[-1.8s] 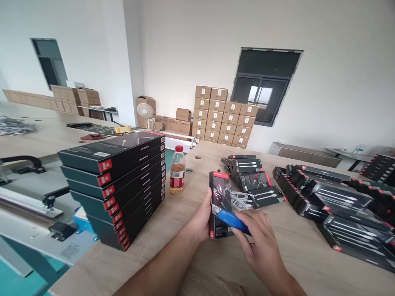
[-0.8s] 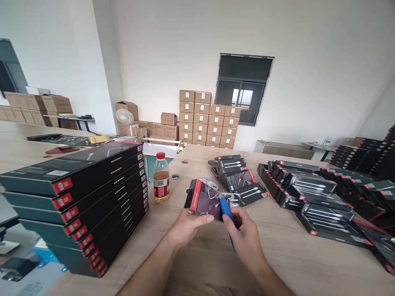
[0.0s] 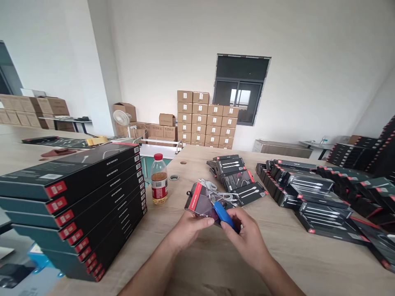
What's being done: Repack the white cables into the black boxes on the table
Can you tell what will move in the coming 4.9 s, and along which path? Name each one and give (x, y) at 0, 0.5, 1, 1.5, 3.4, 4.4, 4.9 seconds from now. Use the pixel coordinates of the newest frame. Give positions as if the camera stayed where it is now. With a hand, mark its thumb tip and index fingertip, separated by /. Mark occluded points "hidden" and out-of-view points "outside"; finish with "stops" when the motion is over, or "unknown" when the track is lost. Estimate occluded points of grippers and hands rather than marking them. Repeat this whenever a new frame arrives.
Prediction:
black and red cable box: (209, 208) (209, 212) (216, 222) (213, 223) (214, 223) (207, 213) (221, 223)
blue utility knife: (225, 216) (221, 216) (221, 216) (216, 216) (255, 209) (236, 236) (245, 229)
left hand: (216, 218)/(217, 201) (216, 223)/(216, 208) (222, 238)/(226, 221) (213, 232)/(220, 222) (207, 207)/(215, 208) (214, 214)/(211, 193) (221, 221)/(226, 203)
right hand: (224, 222)/(224, 221) (224, 221)/(224, 219) (224, 223)/(224, 219) (223, 222)/(223, 216) (250, 203)/(251, 204) (221, 217)/(226, 226) (229, 205)/(231, 214)

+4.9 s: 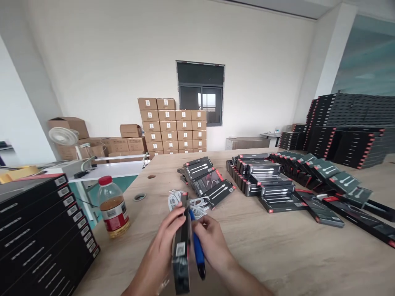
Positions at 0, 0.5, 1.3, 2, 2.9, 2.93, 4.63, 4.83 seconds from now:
black and red cable box: (183, 243) (161, 223) (170, 218) (175, 226) (172, 237) (172, 237) (177, 235) (172, 234)
blue utility knife: (197, 245) (231, 228) (271, 245) stops
clear plastic wrap: hidden hidden hidden (199, 222) (189, 230) (189, 228) outside hidden
left hand: (183, 239)/(186, 219) (176, 226)/(176, 218) (158, 215)/(175, 206) (179, 237)/(187, 225) (179, 227)/(184, 227) (177, 228)/(183, 226) (194, 236)/(186, 211) (188, 240)/(187, 210)
right hand: (191, 218)/(195, 227) (224, 216)/(228, 218) (187, 225)/(185, 219) (202, 210)/(201, 227) (186, 237)/(201, 245) (185, 239)/(202, 244) unknown

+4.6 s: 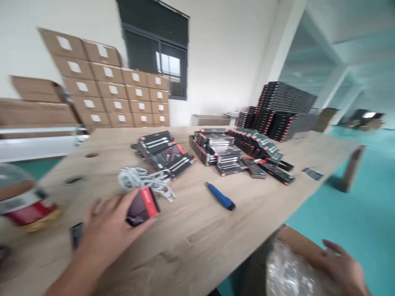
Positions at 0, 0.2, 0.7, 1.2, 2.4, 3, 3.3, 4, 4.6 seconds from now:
black and red cable box: (127, 214) (118, 214) (87, 225) (91, 228) (98, 226) (103, 227) (91, 232) (71, 244) (60, 266)
coiled white cable: hidden hidden hidden hidden hidden hidden hidden (144, 205) (141, 196)
black inner box tray: hidden hidden hidden hidden hidden hidden (141, 209) (148, 202) (148, 214)
left hand: (148, 210)/(138, 189) (140, 216)/(138, 188) (121, 223)/(129, 194) (128, 226)/(141, 199) (133, 228)/(150, 204) (135, 228)/(143, 201) (125, 224)/(135, 199) (123, 224)/(129, 195) (124, 242)/(130, 209)

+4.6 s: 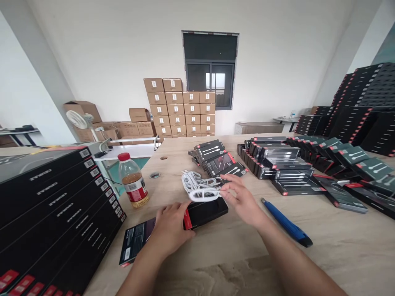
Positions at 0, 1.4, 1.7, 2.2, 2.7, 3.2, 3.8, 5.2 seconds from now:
black and red cable box: (154, 233) (192, 213) (194, 208) (199, 211) (206, 213) (207, 218) (207, 222) (208, 223)
coiled white cable: (204, 194) (212, 185) (212, 185) hidden hidden hidden hidden hidden
left hand: (190, 231)/(193, 203) (205, 220)/(208, 195) (206, 215)/(197, 198) (191, 205)/(184, 185) (189, 207)/(195, 198) (192, 212)/(195, 203) (188, 214)/(200, 209) (189, 213)/(198, 202)
right hand: (221, 192)/(219, 195) (212, 199)/(205, 200) (215, 195)/(207, 200) (203, 218)/(212, 182) (217, 205)/(217, 190) (220, 205)/(218, 195) (221, 209)/(210, 205) (215, 214)/(207, 204)

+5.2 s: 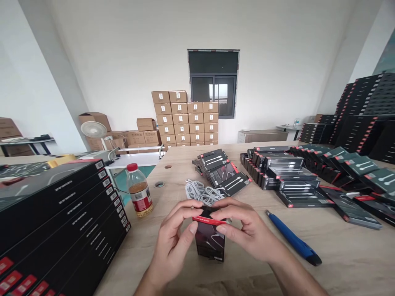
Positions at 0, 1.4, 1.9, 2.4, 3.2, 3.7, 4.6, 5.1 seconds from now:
black and red cable box: (210, 235) outside outside outside outside outside stops
black and red cable box: (235, 184) (235, 184) (235, 184) (235, 184) (235, 184) (235, 184) (231, 184) (188, 206)
left hand: (193, 224)/(201, 213) outside unknown
right hand: (218, 226)/(210, 216) (209, 229)/(202, 236) (211, 222)/(204, 220) (211, 228)/(206, 234) (211, 228)/(206, 236) (212, 228)/(205, 234) (225, 186)/(231, 188) (208, 232)/(201, 208)

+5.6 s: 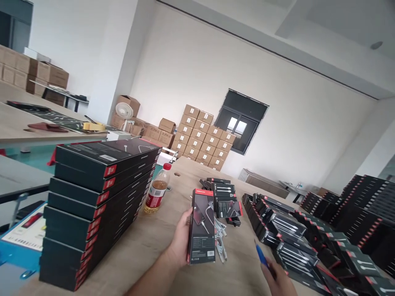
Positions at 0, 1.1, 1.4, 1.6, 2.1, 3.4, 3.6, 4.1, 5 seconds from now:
blue utility knife: (263, 260) (213, 250) (213, 249) (220, 238) (218, 247) (228, 243) (222, 245) (226, 238) (223, 243)
black and red cable box: (202, 226) (203, 218) (203, 218) (206, 227) (205, 222) (213, 242) (214, 268) (207, 218) (204, 224)
left hand: (195, 206)/(210, 214) (193, 205)/(204, 209) (193, 205)/(204, 209) (200, 212)/(211, 225) (197, 206)/(208, 214) (208, 219)/(218, 236) (213, 232)/(222, 247) (196, 206)/(206, 208) (194, 205)/(207, 210)
right hand: (257, 252)/(255, 248) (213, 255)/(210, 241) (212, 255)/(210, 241) (221, 243)/(219, 232) (218, 252)/(215, 240) (226, 248)/(225, 232) (226, 252)/(225, 233) (226, 244)/(224, 231) (224, 248)/(221, 236)

